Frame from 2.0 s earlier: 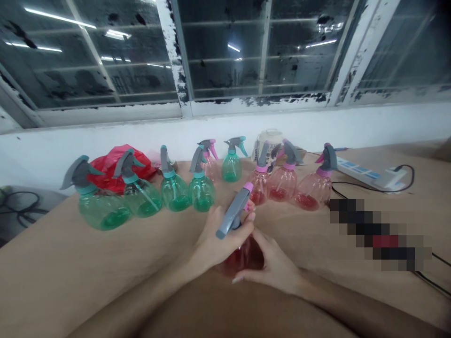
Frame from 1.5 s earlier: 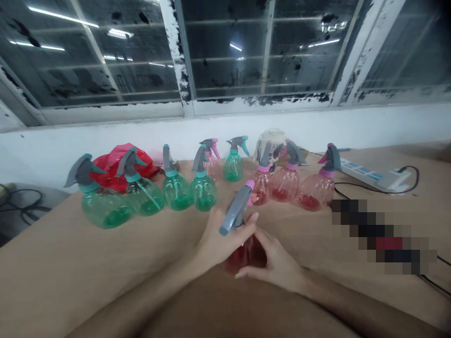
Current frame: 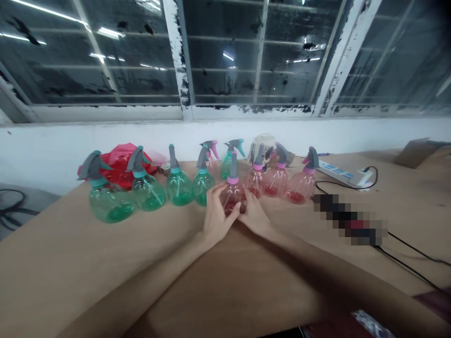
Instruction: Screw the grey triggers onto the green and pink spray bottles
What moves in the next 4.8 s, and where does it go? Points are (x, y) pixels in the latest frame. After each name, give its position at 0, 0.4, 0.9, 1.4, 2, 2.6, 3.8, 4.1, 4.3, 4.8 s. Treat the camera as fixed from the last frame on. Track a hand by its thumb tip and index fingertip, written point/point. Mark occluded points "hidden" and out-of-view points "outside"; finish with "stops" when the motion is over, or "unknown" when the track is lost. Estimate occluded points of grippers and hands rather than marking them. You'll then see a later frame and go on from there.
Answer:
pink spray bottle with grey trigger: (233, 190) (229, 185) (228, 181) (230, 167) stops
pink spray bottle with grey trigger: (255, 178) (255, 178) (255, 177) (252, 179) (247, 214) (227, 217) (231, 216) stops
left hand: (237, 206)/(227, 188) (236, 205)/(231, 191) (235, 203)/(233, 194) (235, 204)/(233, 199) (259, 210)/(246, 185) (235, 195)/(239, 190) (246, 197)/(243, 197) (245, 196)/(245, 191) (246, 197)/(246, 184) (245, 196)/(243, 193)
right hand: (232, 210)/(239, 187) (235, 198)/(238, 179) (243, 191)/(243, 182) (248, 171)/(263, 163) (231, 236)/(242, 209) (215, 253)/(226, 212) (219, 252)/(231, 211) stops

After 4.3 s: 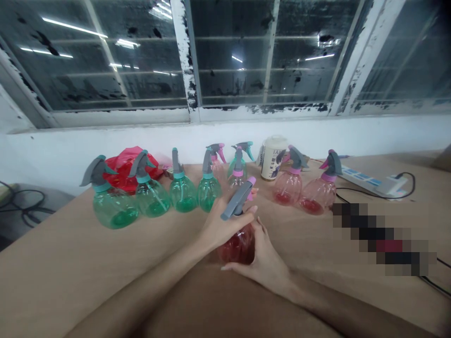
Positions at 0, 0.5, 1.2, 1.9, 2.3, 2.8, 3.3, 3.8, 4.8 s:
pink spray bottle with grey trigger: (238, 230) (237, 230) (238, 229) (239, 231) (239, 229) (239, 229) (239, 228) (270, 200) (265, 182)
left hand: (255, 208)/(255, 192) (254, 206)/(252, 202) (253, 204)/(255, 197) (252, 201)/(250, 206) (255, 206)/(256, 189) (256, 204)/(250, 207) (262, 212)/(255, 193) (253, 216)/(248, 201) (254, 239)/(250, 243)
right hand: (225, 267)/(239, 220) (225, 270)/(239, 219) (227, 268)/(239, 220) (227, 270)/(238, 221) (230, 267)/(240, 221) (228, 270)/(240, 221) (230, 266)/(240, 220) (261, 222)/(277, 195) (261, 197)/(281, 176)

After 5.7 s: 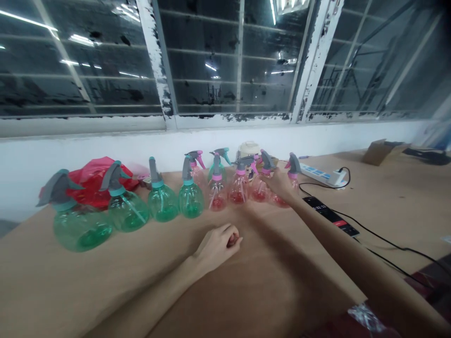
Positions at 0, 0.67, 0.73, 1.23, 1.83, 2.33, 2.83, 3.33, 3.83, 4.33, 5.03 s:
pink spray bottle with grey trigger: (263, 191) (267, 208) (269, 216) (230, 252) (213, 235) (213, 230) (215, 228) stops
left hand: (237, 239)/(235, 243) (238, 236)/(235, 238) (237, 232)/(235, 232) (245, 223)/(232, 193) (223, 219)/(228, 210) (221, 218)/(222, 216) (230, 211)/(226, 214) (231, 209)/(227, 208) (232, 209)/(227, 214) (230, 209)/(227, 212) (229, 208)/(220, 215)

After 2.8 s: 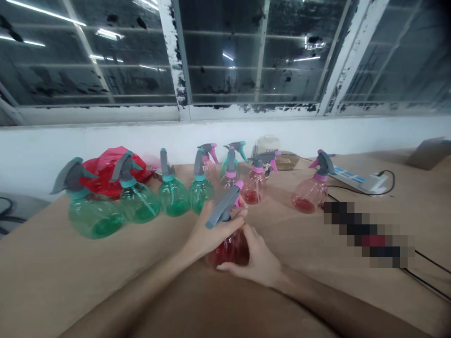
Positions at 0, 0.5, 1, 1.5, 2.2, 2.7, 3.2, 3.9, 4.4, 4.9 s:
pink spray bottle with grey trigger: (229, 237) (231, 236) (231, 238) (231, 237) (231, 237) (231, 241) (232, 239) (231, 239) (230, 238) (297, 204)
left hand: (245, 214)/(240, 216) (246, 212)/(242, 209) (248, 212)/(242, 217) (245, 212)/(241, 214) (245, 210)/(233, 217) (247, 211)/(240, 218) (246, 212)/(247, 201) (245, 211)/(240, 218) (255, 216)/(245, 193) (255, 242)/(248, 214)
right hand: (221, 270)/(228, 225) (223, 266)/(230, 217) (225, 268)/(229, 226) (224, 268)/(229, 222) (223, 268)/(229, 226) (225, 270)/(229, 231) (226, 269)/(230, 230) (225, 272)/(230, 228) (223, 271)/(230, 224) (286, 223)/(298, 207)

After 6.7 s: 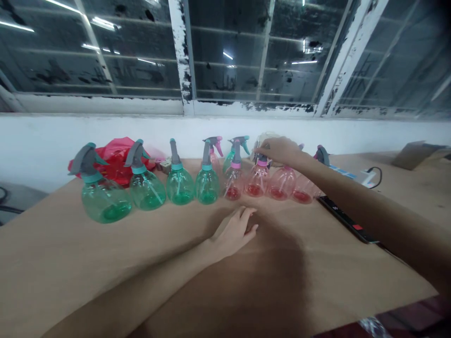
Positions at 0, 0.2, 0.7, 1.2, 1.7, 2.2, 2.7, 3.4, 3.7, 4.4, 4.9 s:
pink spray bottle with grey trigger: (307, 186) (307, 186) (290, 196) (273, 207) (253, 219) (233, 227) (236, 228) (237, 228) (236, 227) stops
left hand: (254, 226)/(255, 214) (253, 226)/(255, 214) (251, 223)/(253, 211) (264, 231)/(258, 212) (264, 216)/(249, 178) (250, 195)/(249, 189) (251, 201)/(251, 193) (254, 201)/(249, 200) (254, 197)/(249, 201) (254, 198)/(248, 200) (251, 196)/(252, 196)
right hand: (251, 148)/(261, 153) (281, 134)/(296, 129) unknown

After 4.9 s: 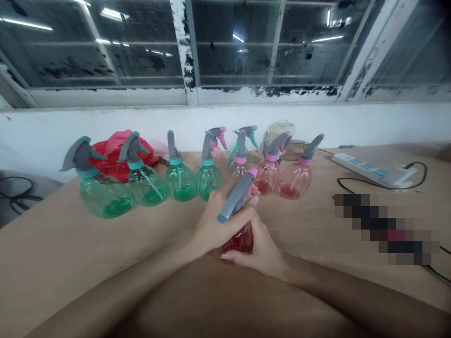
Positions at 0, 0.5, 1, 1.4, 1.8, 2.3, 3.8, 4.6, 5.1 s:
pink spray bottle with grey trigger: (237, 227) (237, 229) (237, 229) (237, 230) (238, 229) (238, 230) (337, 208) (327, 183) (327, 183)
left hand: (254, 199)/(255, 199) (258, 200)/(253, 202) (256, 202)/(253, 201) (257, 203)/(252, 205) (256, 202)/(253, 203) (257, 204)/(254, 198) (275, 233)/(259, 199) (97, 208)/(70, 206) unknown
right hand: (222, 256)/(231, 213) (221, 259)/(231, 208) (220, 261)/(229, 208) (222, 259)/(231, 207) (221, 261)/(231, 206) (221, 261)/(230, 210) (324, 217)/(341, 199) (337, 194)/(355, 178) unknown

